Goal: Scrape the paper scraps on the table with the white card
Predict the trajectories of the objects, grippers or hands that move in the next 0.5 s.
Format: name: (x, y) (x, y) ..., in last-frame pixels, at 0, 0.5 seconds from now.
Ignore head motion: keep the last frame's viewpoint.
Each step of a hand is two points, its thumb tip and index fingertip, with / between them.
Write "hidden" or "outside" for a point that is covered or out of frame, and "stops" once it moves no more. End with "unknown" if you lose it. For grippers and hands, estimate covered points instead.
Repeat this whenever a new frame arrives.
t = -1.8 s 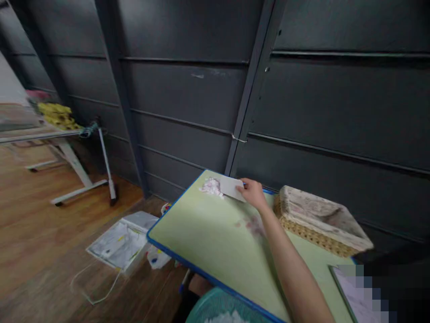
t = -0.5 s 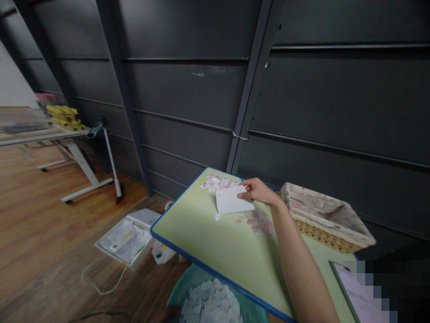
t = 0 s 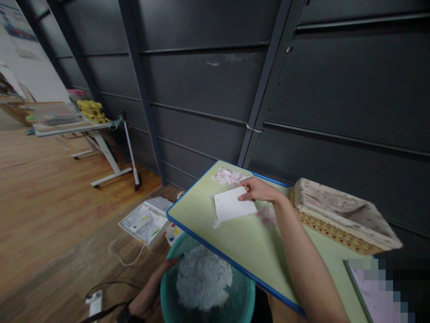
white card: (234, 204) (220, 219)
right hand: (241, 200)/(241, 197) (228, 215)/(230, 209)

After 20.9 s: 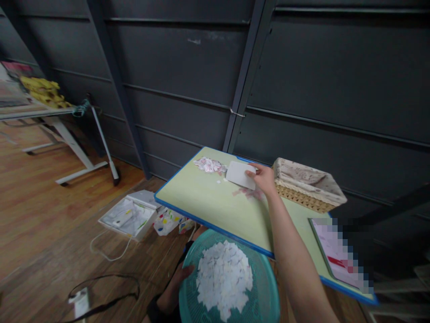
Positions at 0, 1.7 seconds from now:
white card: (241, 174) (222, 184)
right hand: (247, 172)/(246, 167) (229, 184)/(234, 179)

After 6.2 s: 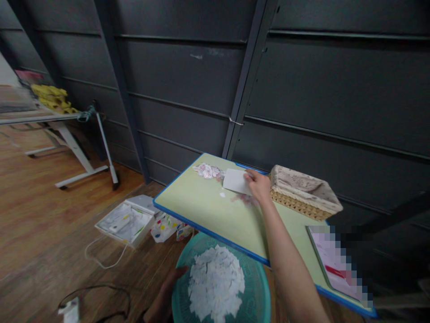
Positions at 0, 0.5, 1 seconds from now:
white card: (237, 181) (239, 184) (234, 193)
teal plastic basket: (220, 286) (214, 282) (207, 278)
small white paper scrap: (222, 195) (223, 194) (217, 210)
right hand: (246, 175)/(244, 171) (248, 176)/(246, 173) (238, 184)/(235, 183)

